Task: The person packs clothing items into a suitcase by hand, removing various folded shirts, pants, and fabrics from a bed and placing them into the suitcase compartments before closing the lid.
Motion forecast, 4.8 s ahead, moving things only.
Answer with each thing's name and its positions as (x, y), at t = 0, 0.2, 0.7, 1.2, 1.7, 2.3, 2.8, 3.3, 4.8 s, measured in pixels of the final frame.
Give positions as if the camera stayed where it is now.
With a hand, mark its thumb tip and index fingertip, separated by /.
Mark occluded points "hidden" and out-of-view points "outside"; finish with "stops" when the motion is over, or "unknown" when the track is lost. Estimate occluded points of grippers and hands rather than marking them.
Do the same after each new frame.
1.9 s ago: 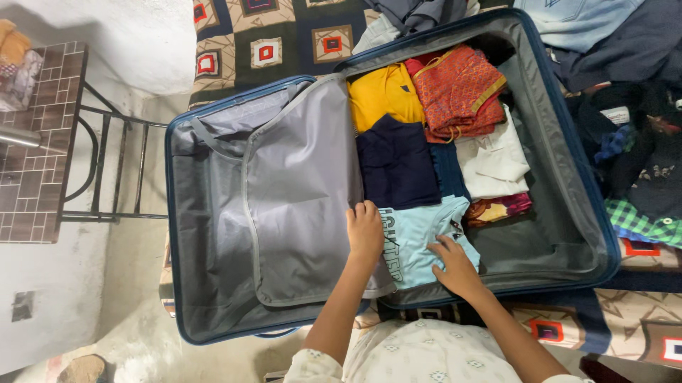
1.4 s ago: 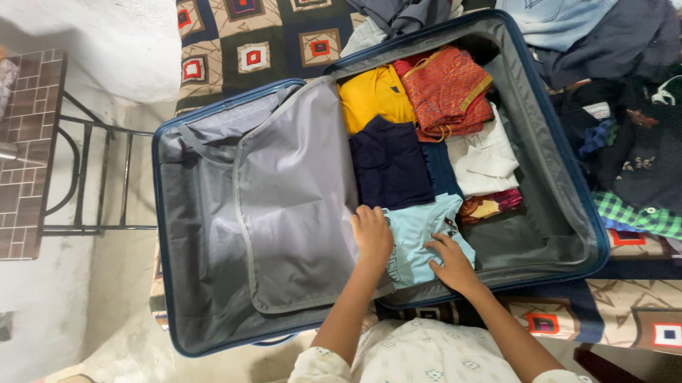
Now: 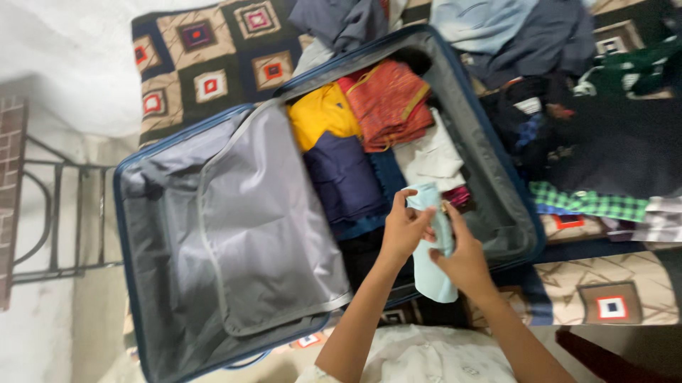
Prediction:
light blue printed T-shirt: (434, 243) (475, 233) (557, 231) (586, 281) (615, 270) (614, 253) (599, 240) stops
left hand: (433, 208)/(419, 194) (437, 206)/(438, 197) (527, 192)/(549, 194) (587, 222)/(609, 243) (545, 242)/(568, 261) (591, 299)/(593, 264) (599, 288)/(600, 247) (458, 231)/(446, 201) (371, 210)/(339, 194)
right hand: (432, 254)/(449, 207) (494, 241)/(511, 200) (518, 287)/(528, 242) (667, 277)/(639, 259) (666, 283)/(667, 260) (637, 278)/(648, 255) (607, 260)/(622, 239) (512, 227)/(517, 204) (366, 192)/(380, 177)

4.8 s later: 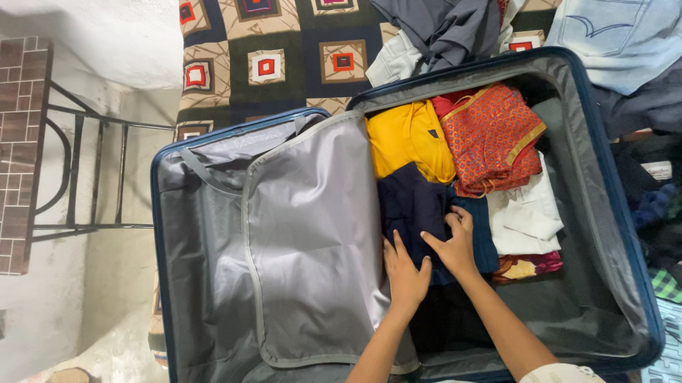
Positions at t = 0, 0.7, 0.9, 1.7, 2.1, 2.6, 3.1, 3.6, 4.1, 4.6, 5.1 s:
navy folded garment: (416, 215) (443, 235) (476, 259) (568, 359) (622, 380) outside outside outside outside outside outside
left hand: (428, 259)/(392, 231) (403, 244)/(387, 227) (403, 245)/(418, 235) (496, 302)/(506, 301) (557, 325)/(585, 324) outside outside/(661, 339) outside outside (610, 336)/(592, 284) (504, 248)/(483, 214)
right hand: (424, 234)/(444, 218) (469, 239)/(466, 209) (526, 268)/(510, 228) outside/(628, 324) outside/(662, 355) outside outside outside outside (668, 336)/outside (563, 257)/(592, 219)

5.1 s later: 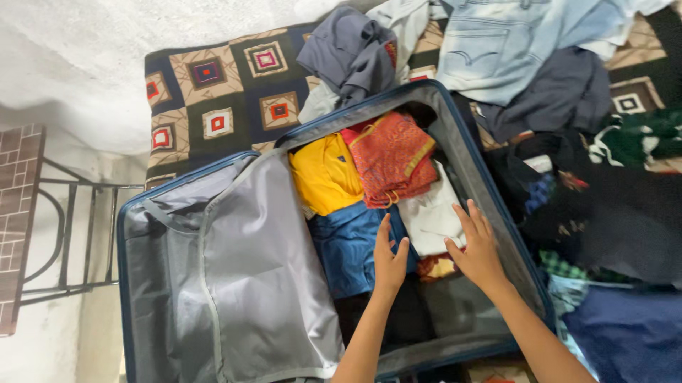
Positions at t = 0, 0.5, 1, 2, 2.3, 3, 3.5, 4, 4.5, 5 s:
red patterned garment with gold trim: (391, 157) (391, 156) (419, 168) (483, 267) (525, 264) (563, 147) (538, 164) (561, 148) (570, 126) (570, 126)
left hand: (406, 240)/(387, 215) (381, 200)/(375, 193) (383, 191)/(369, 177) (458, 234)/(498, 235) (497, 221)/(540, 226) (508, 123)/(536, 120) (498, 158)/(496, 155) (556, 144)/(562, 139) (520, 200)/(529, 185) (472, 232)/(482, 213)
right hand: (448, 240)/(457, 205) (392, 208)/(393, 166) (440, 168)/(436, 164) (580, 254)/(616, 218) (610, 271)/(575, 241) (619, 147)/(623, 123) (585, 166)/(604, 147) (620, 148)/(644, 124) (595, 199)/(610, 172) (522, 230)/(529, 202)

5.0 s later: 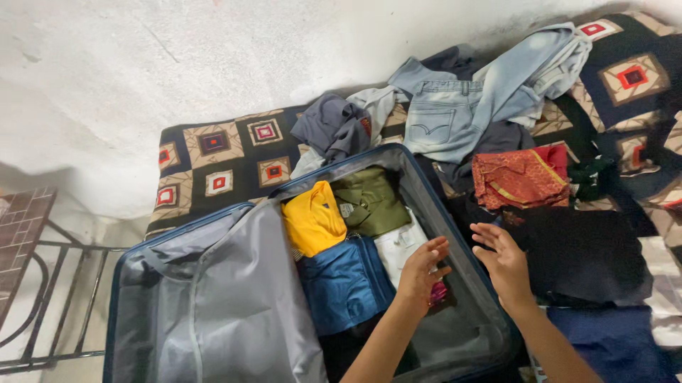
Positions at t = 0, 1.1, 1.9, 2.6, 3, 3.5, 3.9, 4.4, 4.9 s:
yellow shirt with striped band: (313, 218) (313, 218) (320, 211) (329, 197) (380, 202) (420, 219) (424, 282) (492, 321) (599, 325)
left hand: (435, 253)/(443, 239) (319, 231)/(320, 223) (316, 246)/(293, 240) (344, 212)/(330, 206) (388, 232)/(380, 211) (358, 224)/(368, 218) (365, 283)/(392, 249) (470, 282)/(509, 290) (544, 274)/(583, 279)
right hand: (475, 249)/(478, 226) (361, 220)/(359, 206) (335, 245)/(321, 224) (346, 209)/(344, 197) (391, 201)/(392, 201) (424, 204)/(421, 203) (360, 317)/(374, 268) (545, 308)/(569, 272) (655, 330)/(645, 307)

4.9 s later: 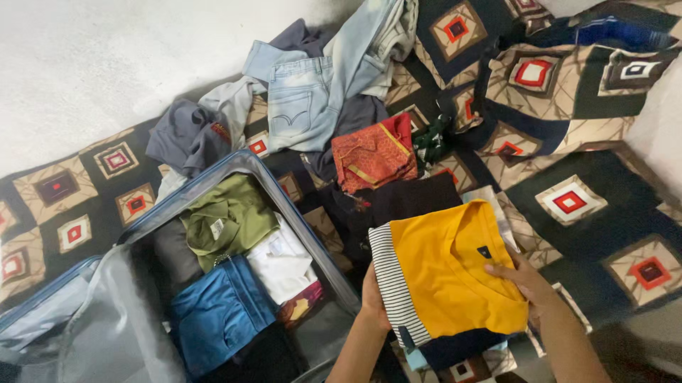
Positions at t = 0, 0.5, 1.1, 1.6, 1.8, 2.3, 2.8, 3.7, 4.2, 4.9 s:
yellow shirt with striped band: (450, 274) (422, 183) (389, 174) (386, 158) (380, 155) stops
olive green collared shirt: (228, 219) (228, 219) (228, 219) (228, 219) (228, 219) (228, 219) (228, 219) (255, 217) (250, 219) (267, 229)
left hand: (377, 252)/(410, 247) (379, 190)/(373, 169) (360, 194)/(347, 179) (369, 196)/(341, 169) (372, 197)/(344, 167) (347, 226)/(313, 195) (267, 253)/(239, 232) (237, 250)/(217, 251) (236, 240)/(233, 237) (224, 269)/(234, 245)
right hand: (487, 267)/(488, 244) (455, 175)/(462, 147) (415, 166)/(421, 148) (440, 164)/(444, 148) (442, 167)/(443, 151) (395, 198)/(393, 181) (321, 213)/(320, 198) (284, 201)/(288, 189) (265, 203)/(267, 199) (295, 212)/(293, 193)

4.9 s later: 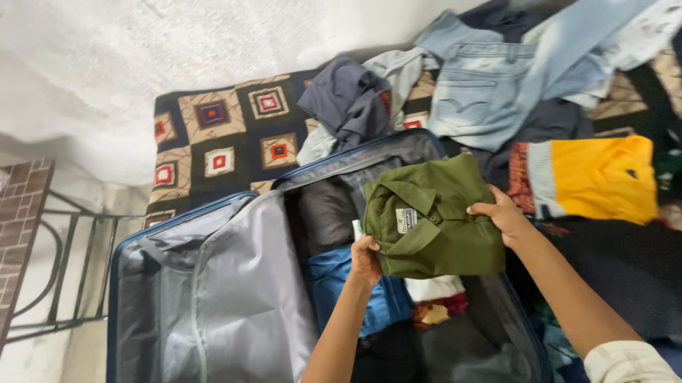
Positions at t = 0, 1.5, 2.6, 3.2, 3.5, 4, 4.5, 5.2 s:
olive green collared shirt: (435, 218) outside outside outside hidden hidden hidden hidden
teal blue folded shorts: (357, 293) (357, 293) (357, 293) (357, 293) (357, 293) (357, 293) (366, 268) (364, 283)
left hand: (376, 243)/(385, 221) outside (664, 315)/(662, 292) (493, 281)/(497, 261) (428, 271)/(431, 255) (354, 266)/(352, 251) (338, 247)/(325, 228) (332, 263)/(334, 249)
right hand: (470, 210)/(468, 187) outside outside (544, 293)/(535, 267) (481, 279)/(472, 258) (413, 266)/(403, 250) (374, 239)/(367, 224) (384, 268)/(377, 260)

